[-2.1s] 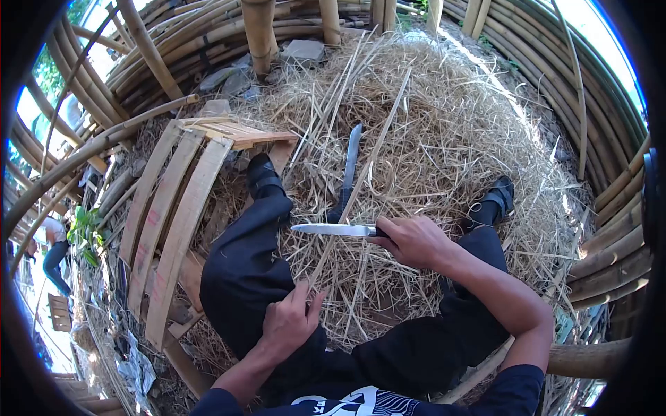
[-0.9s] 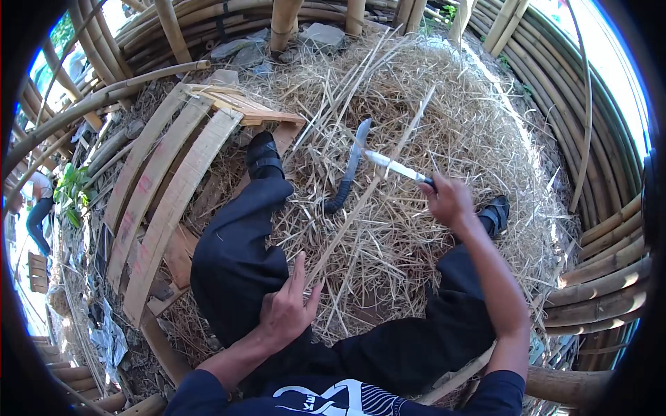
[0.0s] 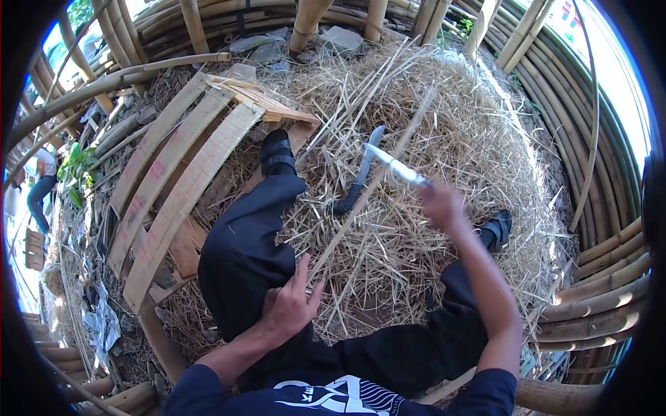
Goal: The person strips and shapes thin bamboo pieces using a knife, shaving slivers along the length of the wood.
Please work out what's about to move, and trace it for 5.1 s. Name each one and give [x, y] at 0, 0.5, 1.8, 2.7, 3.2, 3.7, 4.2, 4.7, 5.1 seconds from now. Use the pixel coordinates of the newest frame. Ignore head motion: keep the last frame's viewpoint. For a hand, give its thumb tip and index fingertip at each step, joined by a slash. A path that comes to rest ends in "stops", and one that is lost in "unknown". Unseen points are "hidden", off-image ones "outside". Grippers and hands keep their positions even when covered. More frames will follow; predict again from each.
knife with black handle: [402, 170] [407, 166] [425, 176] [423, 173] [465, 141] [498, 113] [495, 124] [518, 136] [474, 127]
long thin bamboo strip: [368, 191] [374, 195] [379, 186] [390, 193] [401, 187] [425, 199] [420, 205] [410, 202] [409, 207]
left hand: [321, 289]/[305, 256] [319, 290]/[307, 259] [323, 288]/[313, 273] [319, 286]/[319, 277] [328, 288]/[324, 281] [340, 292]/[338, 284] [341, 292]/[338, 280] stops
right hand: [410, 199]/[425, 202] [422, 179]/[435, 186] [438, 194]/[446, 207] [441, 187]/[449, 194] [511, 174]/[504, 194] [486, 120]/[486, 142] [479, 132]/[480, 150] [497, 139]/[493, 146] [460, 138]/[466, 149]

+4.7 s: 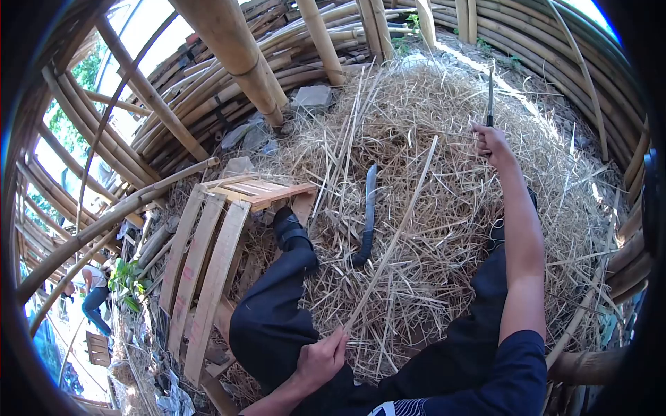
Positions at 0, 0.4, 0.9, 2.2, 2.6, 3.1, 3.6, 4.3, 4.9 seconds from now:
knife with black handle: [490, 108] [443, 126] [453, 114] [427, 140] [481, 113] [511, 119] [467, 107] [441, 157] [530, 155]
long thin bamboo strip: [396, 237] [400, 242] [408, 236] [405, 248] [419, 243] [418, 248] [403, 239] [378, 286] [413, 310]
left hand: [347, 338]/[343, 329] [349, 338]/[345, 330] [352, 341]/[347, 332] [352, 343]/[348, 333] [356, 348]/[353, 336] [350, 352]/[350, 343] [345, 346]/[346, 342] [341, 355]/[353, 346] [355, 379]/[365, 376]
right hand: [470, 125]/[472, 133] [434, 145]/[446, 152] [450, 143]/[458, 148] [422, 160]/[434, 162] [466, 117]/[468, 131] [495, 117]/[496, 130] [453, 127]/[455, 137] [415, 192]/[421, 216] [502, 164]/[493, 176]

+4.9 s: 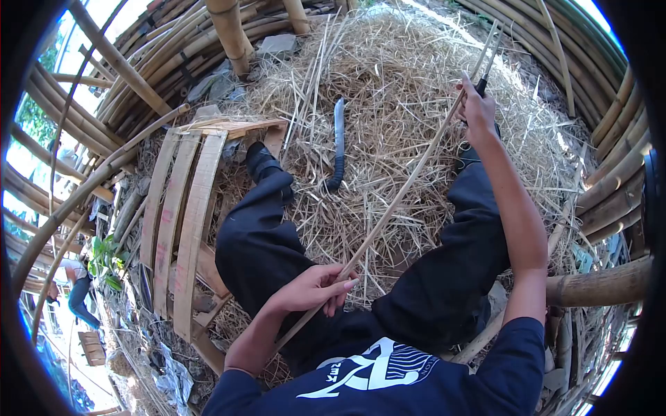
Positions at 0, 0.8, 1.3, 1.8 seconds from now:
knife with black handle: [487, 71] [359, 153] [317, 139] [337, 77]
long thin bamboo strip: [398, 200] [339, 169] [277, 185] [248, 153]
left hand: [352, 282]/[360, 281] [310, 220]/[309, 207] [262, 207]/[263, 183] [328, 228]/[342, 225]
right hand: [463, 77]/[455, 88] [386, 140]/[390, 115] [358, 147]/[352, 129] [353, 102]/[360, 98]

